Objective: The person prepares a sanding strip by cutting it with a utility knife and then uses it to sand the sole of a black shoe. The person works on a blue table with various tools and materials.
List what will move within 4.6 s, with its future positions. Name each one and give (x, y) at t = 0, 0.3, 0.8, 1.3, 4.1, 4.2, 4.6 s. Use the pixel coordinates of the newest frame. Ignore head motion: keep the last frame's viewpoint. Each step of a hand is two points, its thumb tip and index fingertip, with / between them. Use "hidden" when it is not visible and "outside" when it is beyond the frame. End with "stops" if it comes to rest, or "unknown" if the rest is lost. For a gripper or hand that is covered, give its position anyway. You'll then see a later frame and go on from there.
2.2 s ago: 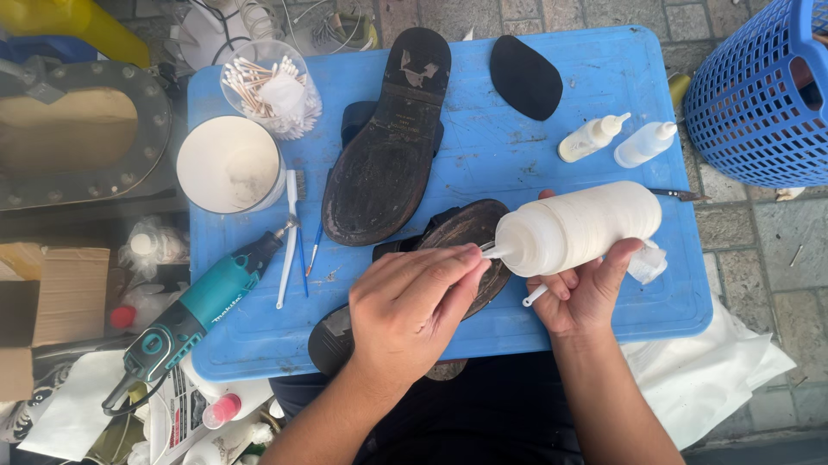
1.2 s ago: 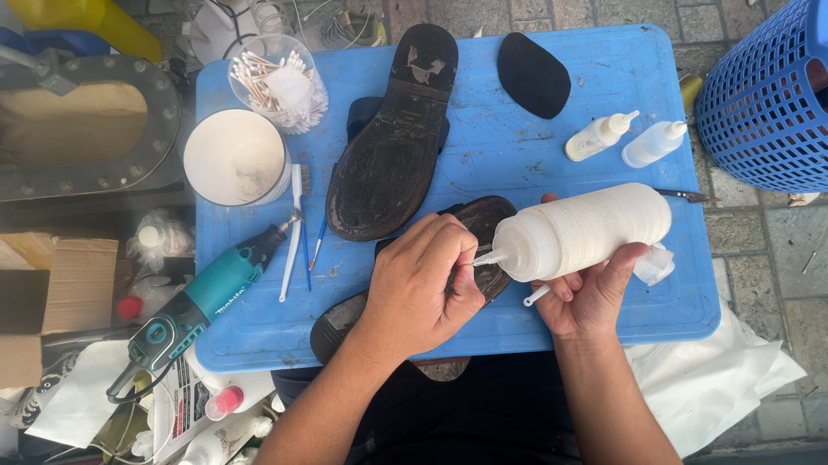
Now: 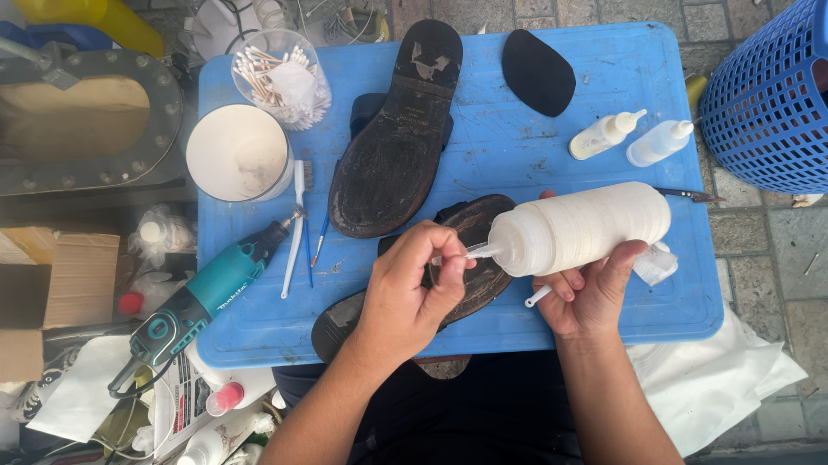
left hand: (465, 259)/(457, 257) (447, 250)/(442, 256) (414, 246)/(423, 250) (439, 236)/(431, 239) (460, 159)/(460, 140) (351, 331)/(349, 299) unknown

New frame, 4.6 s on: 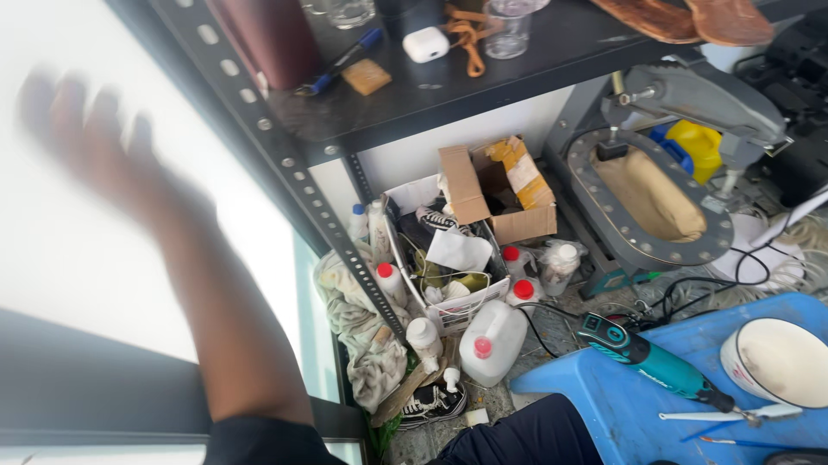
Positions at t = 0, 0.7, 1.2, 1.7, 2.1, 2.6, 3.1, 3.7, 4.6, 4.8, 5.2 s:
left hand: (127, 100)/(78, 75) (376, 273)/(307, 211) outside outside outside outside outside outside outside outside outside

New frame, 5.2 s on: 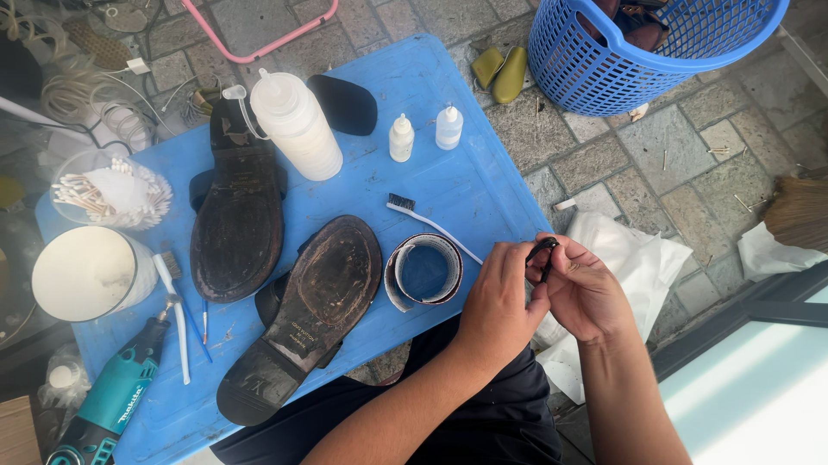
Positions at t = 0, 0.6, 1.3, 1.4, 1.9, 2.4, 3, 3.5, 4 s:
black thread snips: (543, 254) (552, 266) (543, 265) (538, 267) (535, 270) (545, 255) (543, 247) (544, 242) (555, 221)
left hand: (541, 288)/(535, 244) (543, 305)/(523, 224) (527, 292)/(537, 275) (525, 297)/(537, 276) (528, 300)/(531, 296) (521, 284)/(521, 262) (521, 282)/(527, 245) (514, 286)/(528, 243) (401, 296)/(400, 269)
right hand: (563, 248)/(543, 240) (577, 247)/(563, 235) (571, 248)/(562, 239) (564, 250)/(554, 243) (551, 256)/(530, 270) (567, 245)/(558, 248) (543, 257)/(542, 252) (546, 256)/(546, 256) (561, 227)/(556, 224)

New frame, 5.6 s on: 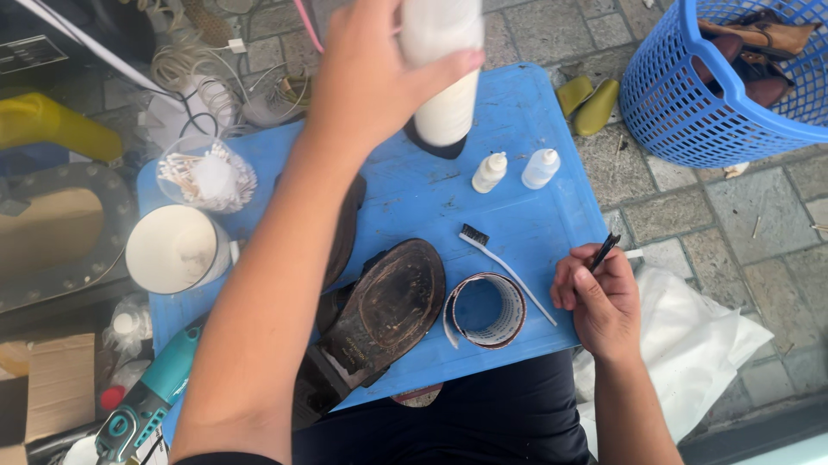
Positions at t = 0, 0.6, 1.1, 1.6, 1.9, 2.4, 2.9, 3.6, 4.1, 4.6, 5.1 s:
large white squeeze bottle: (442, 62) (516, 44) (502, 74) stops
red sandpaper roll: (485, 310) (485, 310) (485, 310) (462, 292) (458, 290) (452, 274) (451, 261) (456, 256) (457, 254) (454, 243) (450, 240)
black thread snips: (600, 254) (605, 272) (591, 282) (494, 328) (497, 328) (508, 316) (518, 353) (488, 367) (480, 355) (483, 348) (479, 343)
left hand: (472, 74)/(429, 4) (550, 50)/outside (495, 370)/(441, 262) (435, 320)/(425, 279) (402, 304)/(372, 248) (417, 326)/(434, 293) (435, 326)/(438, 276) (428, 328)/(430, 277) (429, 326)/(431, 274) (429, 321)/(427, 269) (427, 317)/(422, 261)
right hand: (582, 270)/(582, 251) (622, 266)/(582, 267) (600, 302)/(610, 293) (483, 338)/(489, 313) (491, 334)/(491, 311) (503, 328)/(504, 298) (517, 369)/(509, 323) (479, 334)/(455, 341) (472, 331)/(459, 343) (477, 326)/(461, 334) (475, 321)/(455, 329)

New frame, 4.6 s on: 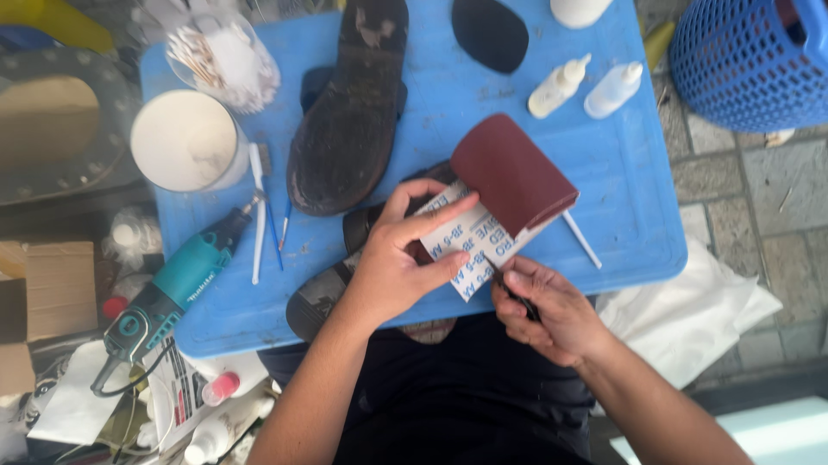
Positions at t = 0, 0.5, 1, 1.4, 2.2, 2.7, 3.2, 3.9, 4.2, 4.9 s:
red sandpaper roll: (511, 176) (508, 172) (512, 173) (527, 197) (532, 229) (525, 227) (537, 220) (548, 219) (555, 223) (560, 225)
black thread snips: (517, 294) (515, 289) (513, 291) (510, 295) (510, 298) (510, 303) (509, 292) (517, 290) (516, 288) (508, 265)
left hand: (469, 261)/(476, 203) (467, 256)/(471, 193) (469, 258)/(470, 196) (476, 267)/(478, 202) (479, 272)/(473, 199) (482, 278)/(474, 201) (485, 275)/(476, 190) (488, 264)/(468, 208) (490, 265)/(470, 207) (491, 271)/(475, 210)
right hand: (513, 272)/(493, 279) (513, 266)/(489, 272) (514, 269)/(496, 282) (512, 269)/(497, 287) (512, 269)/(502, 286) (502, 267)/(496, 271) (508, 263)/(505, 272) (517, 262)/(511, 269) (519, 261)/(512, 274) (508, 252)/(507, 263)

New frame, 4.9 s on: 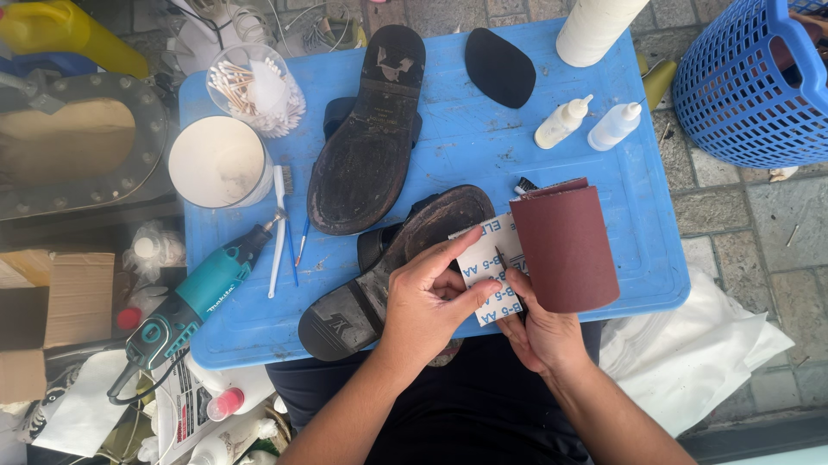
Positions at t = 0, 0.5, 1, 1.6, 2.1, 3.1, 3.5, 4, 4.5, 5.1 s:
red sandpaper roll: (561, 247) (563, 239) (559, 233) (529, 228) (402, 326) (424, 305) (424, 306) (426, 306) stops
black thread snips: (512, 284) (510, 279) (508, 272) (503, 317) (587, 299) (503, 258) (501, 259) (502, 257) (506, 260) hidden
left hand: (496, 287)/(482, 230) (495, 287)/(480, 229) (494, 282)/(477, 228) (467, 241)/(451, 188) (422, 231)/(446, 230) (499, 224)/(497, 230) (497, 225)/(499, 230) (496, 227)/(504, 226) stops
right hand: (513, 271)/(511, 282) (513, 267)/(512, 272) (515, 267)/(514, 275) (515, 293)/(492, 291) (613, 315)/(571, 288) (509, 261)/(487, 271) (508, 264)/(507, 288) (508, 261)/(514, 290) (509, 264)/(501, 280) (506, 263)/(495, 268)

